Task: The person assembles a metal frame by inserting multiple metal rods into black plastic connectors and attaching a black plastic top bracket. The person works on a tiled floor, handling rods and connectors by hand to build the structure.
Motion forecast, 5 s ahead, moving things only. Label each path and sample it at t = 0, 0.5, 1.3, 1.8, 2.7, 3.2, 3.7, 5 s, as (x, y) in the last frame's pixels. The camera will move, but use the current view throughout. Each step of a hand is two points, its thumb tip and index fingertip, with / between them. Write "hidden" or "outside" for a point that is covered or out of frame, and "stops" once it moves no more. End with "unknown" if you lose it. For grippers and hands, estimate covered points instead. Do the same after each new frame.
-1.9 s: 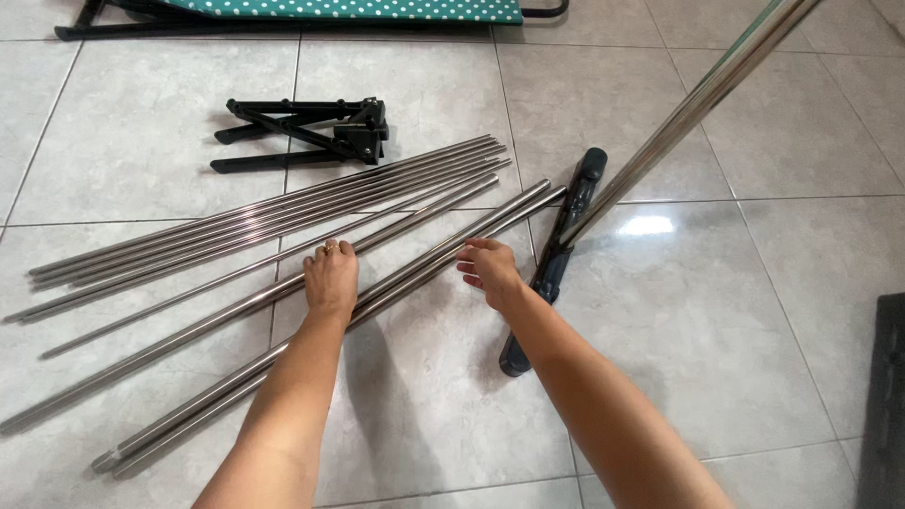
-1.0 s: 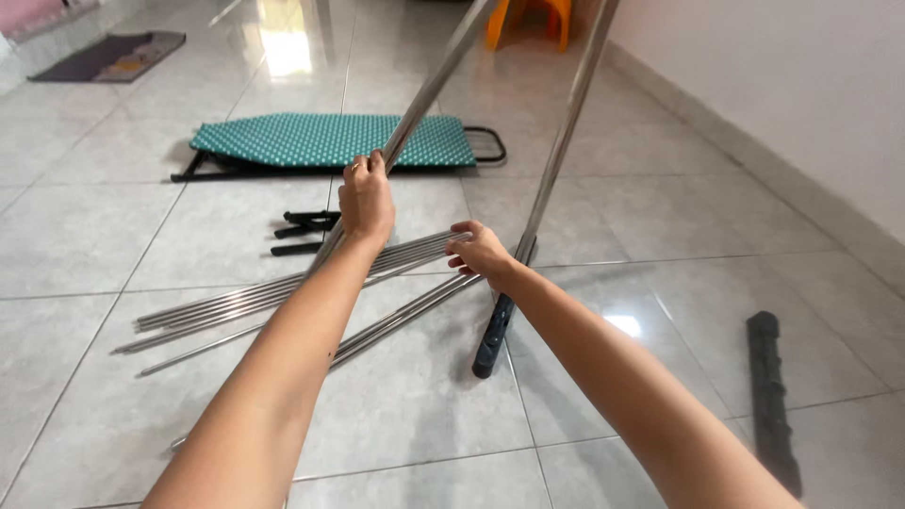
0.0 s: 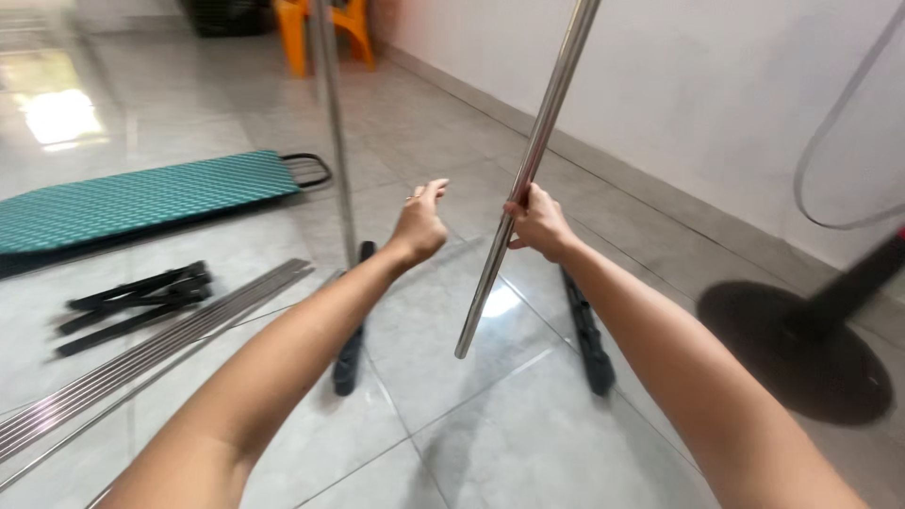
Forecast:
steel upright tube: (539, 141) (636, 167) (691, 171) (660, 169) (670, 209) (659, 226) (593, 271) (593, 271)
black plastic base foot: (585, 325) (585, 325) (585, 325) (585, 325) (605, 334) (606, 329) (602, 321) (602, 321)
left hand: (427, 223)/(443, 181) (488, 249)/(492, 224) (520, 290)/(519, 270) (551, 297)/(548, 278) (603, 370)/(586, 333) (600, 373)/(585, 336) (539, 346)/(532, 325) (350, 331)/(346, 319)
right hand: (509, 206)/(512, 204) (598, 219)/(607, 216) (658, 209)/(665, 210) (625, 208)/(630, 216) (614, 274)/(619, 276) (614, 272)/(621, 286) (599, 312)/(625, 299) (528, 327)/(519, 311)

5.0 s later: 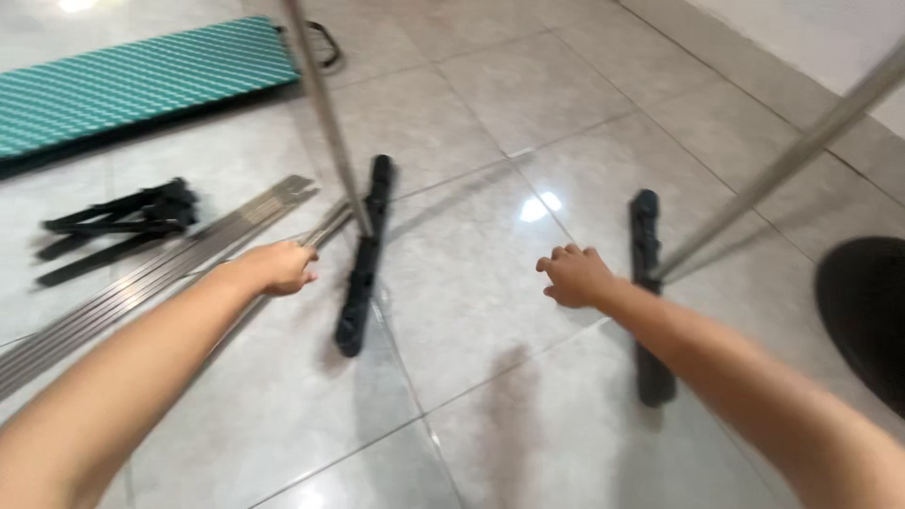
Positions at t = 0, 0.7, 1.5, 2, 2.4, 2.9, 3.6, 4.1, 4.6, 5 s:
steel crossbar with plastic tip: (322, 226) (187, 360) (189, 354) (152, 359) (118, 354) (90, 357) (272, 287) (465, 260) (521, 307) (552, 326)
black plastic base foot: (365, 254) (376, 245) (364, 235) (335, 221) (329, 217) (327, 221) (327, 221) (327, 221) (327, 221) (337, 216)
left hand: (317, 277)/(315, 259) (257, 299)/(257, 277) (255, 309)/(240, 290) (221, 305)/(203, 289) (195, 299)/(198, 284) (189, 276)/(181, 254) (416, 257)/(422, 238) (362, 249)/(358, 239) (387, 271)/(381, 224) (338, 284)/(303, 249)
right hand: (546, 291)/(538, 266) (351, 348)/(347, 295) (336, 334)/(339, 281) (314, 315)/(311, 263) (317, 307)/(303, 251) (340, 296)/(305, 241) (452, 258)/(447, 244) (576, 289)/(578, 281) (431, 288)/(427, 257) (438, 288)/(445, 278)

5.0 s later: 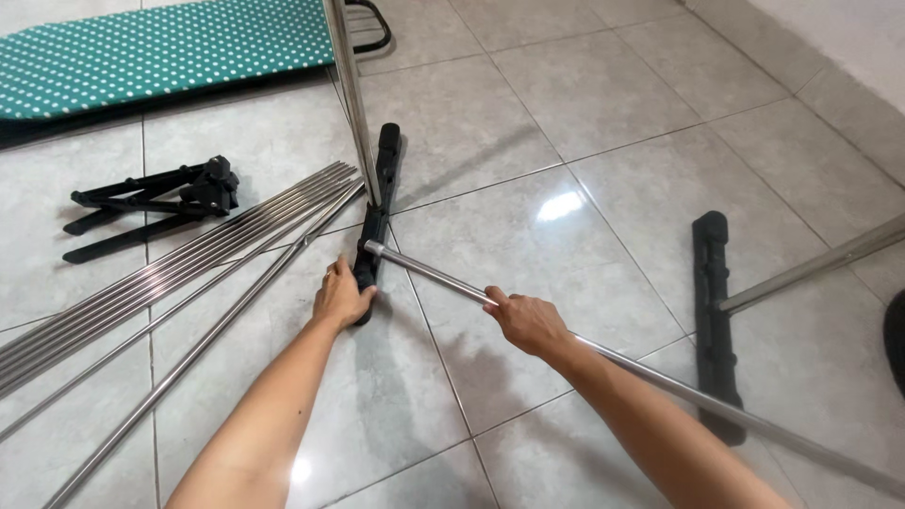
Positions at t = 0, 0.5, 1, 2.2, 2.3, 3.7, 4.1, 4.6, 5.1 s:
steel crossbar with plastic tip: (608, 355) (597, 357) (574, 368) (558, 340) (558, 335) (517, 331) (499, 317) (508, 304) (502, 296)
black plastic base foot: (376, 219) (363, 215) (357, 222) (352, 226) (351, 224) (326, 217) stops
black plastic base foot: (714, 322) (714, 322) (714, 322) (714, 322) (714, 322) (714, 322) (706, 307) (725, 302) (725, 305)
left hand: (374, 291)/(340, 251) (336, 294)/(326, 251) (341, 284)/(316, 247) (317, 295)/(308, 250) (322, 294)/(311, 251) (478, 271)/(495, 248) (603, 375)/(608, 353) (590, 335)/(600, 328) (586, 322)/(597, 316)
right hand: (486, 305)/(491, 294) (476, 307)/(481, 297) (458, 316)/(464, 306) (445, 302)/(444, 317) (436, 294)/(440, 294) (698, 327)/(660, 293) (685, 355)/(720, 339) (729, 357)/(751, 330) (728, 361)/(747, 339)

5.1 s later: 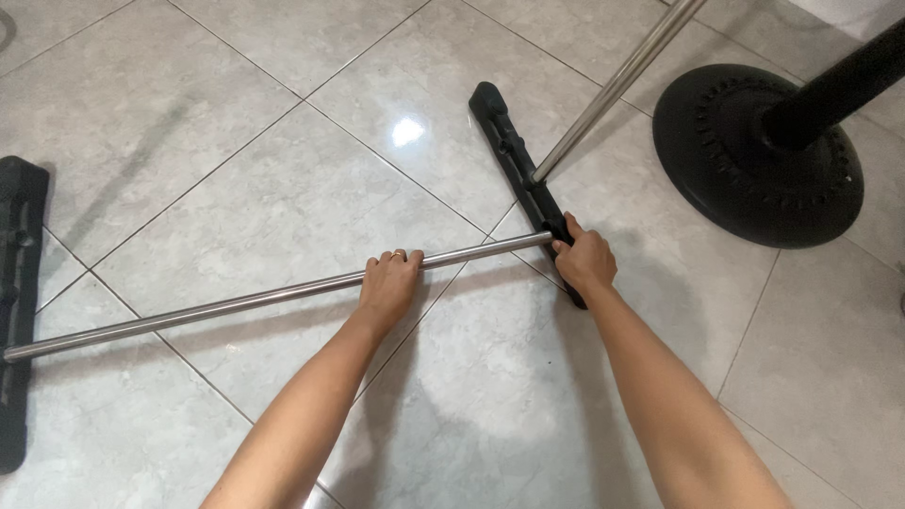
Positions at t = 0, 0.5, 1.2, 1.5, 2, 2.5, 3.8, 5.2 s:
steel crossbar with plastic tip: (290, 293) (283, 291) (290, 285) (288, 291) (273, 291) (317, 299) stops
black plastic base foot: (532, 191) (532, 195) (529, 193) (518, 196) (518, 196) (506, 228) stops
left hand: (405, 273)/(416, 260) (402, 274)/(413, 260) (431, 257)/(413, 259) (433, 258)/(418, 257) (421, 260)/(405, 242) (113, 299)/(137, 266) outside outside
right hand: (556, 245)/(567, 214) (552, 251)/(565, 218) (534, 266)/(558, 223) (527, 275)/(549, 228) (526, 267)/(555, 218) (464, 199)/(425, 175) (468, 264)/(457, 209) outside

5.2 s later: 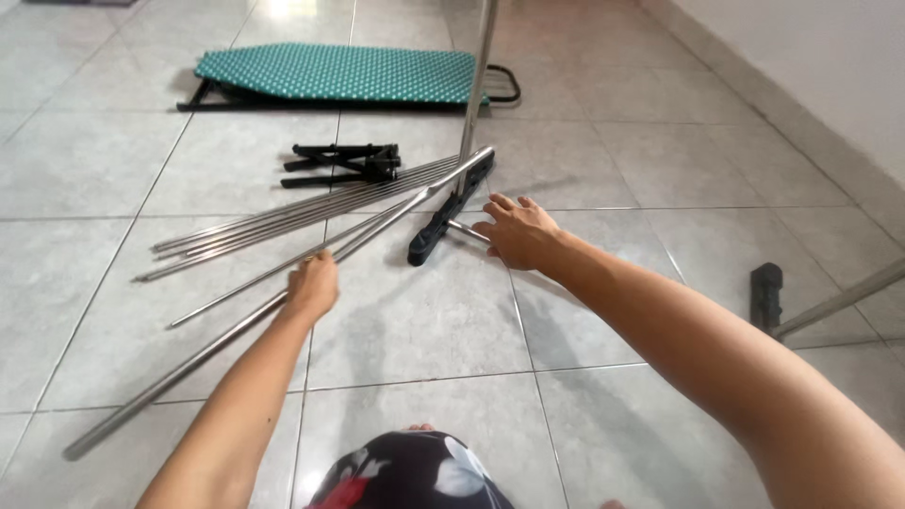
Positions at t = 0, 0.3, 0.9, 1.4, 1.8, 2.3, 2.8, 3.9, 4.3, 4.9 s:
dented steel crossbar: (300, 287) (415, 239) (625, 157) (700, 171) (663, 189) (627, 213) (614, 219) (606, 210) (604, 189) (612, 198)
left hand: (324, 275)/(322, 258) (426, 225)/(424, 214) (601, 176)/(613, 155) (490, 204)/(496, 200) (493, 206)/(490, 189) (454, 206)/(450, 183) (456, 198)/(443, 172) (463, 200)/(445, 179) (464, 202)/(441, 176) (473, 207)/(458, 170)
right hand: (487, 256)/(473, 226) (546, 250)/(530, 210) (642, 170)/(632, 128) (688, 194)/(682, 183) (602, 212)/(580, 195) (566, 229)/(548, 207) (556, 237)/(538, 214) (541, 225)/(535, 236) (536, 214)/(531, 201) (536, 221)/(537, 200)

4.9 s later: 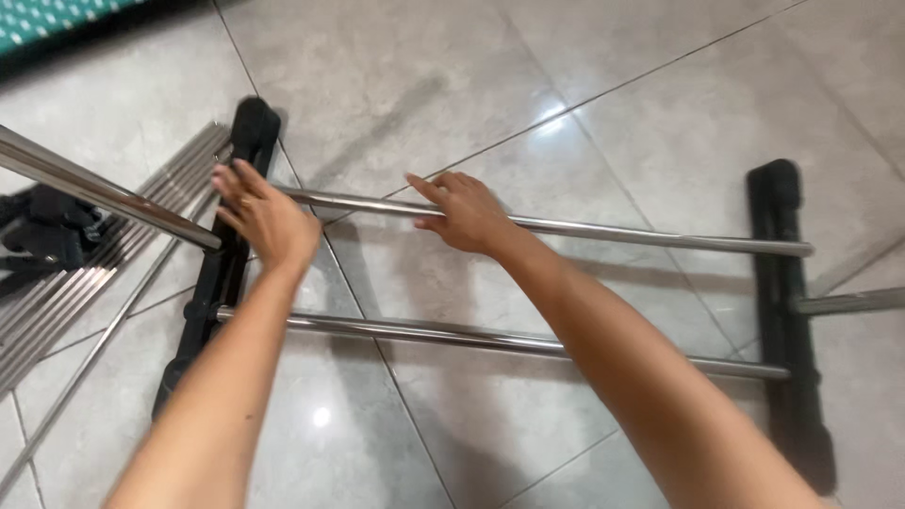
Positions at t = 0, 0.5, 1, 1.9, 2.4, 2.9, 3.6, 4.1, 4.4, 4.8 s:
steel crossbar with plastic tip: (495, 341) (495, 341) (495, 341) (495, 341) (495, 341) (495, 341) (495, 341) (495, 341) (506, 319) (495, 326)
dented steel crossbar: (544, 226) (492, 202) (479, 203) (507, 201) (502, 200) (505, 205) (506, 201) (520, 200) stops
black plastic base foot: (786, 318) (786, 318) (791, 320) (779, 301) (767, 300) (765, 300) (765, 307) stops
left hand: (300, 212)/(232, 157) (528, 221)/(548, 170) (659, 246)/(679, 221) (751, 240)/(790, 221) (730, 235)/(766, 196) (736, 225)/(768, 208) (731, 237)/(772, 218) (733, 266)/(767, 243) (736, 386)/(744, 352) (742, 372)/(742, 359)
right hand: (416, 223)/(408, 175) (721, 327)/(722, 324) (753, 287)/(796, 263) (765, 277)/(785, 265) (813, 266)/(796, 243) (759, 208)/(766, 200) (769, 209)/(779, 200) (802, 339)/(811, 323) (724, 392)/(786, 360) (741, 411)/(773, 374)

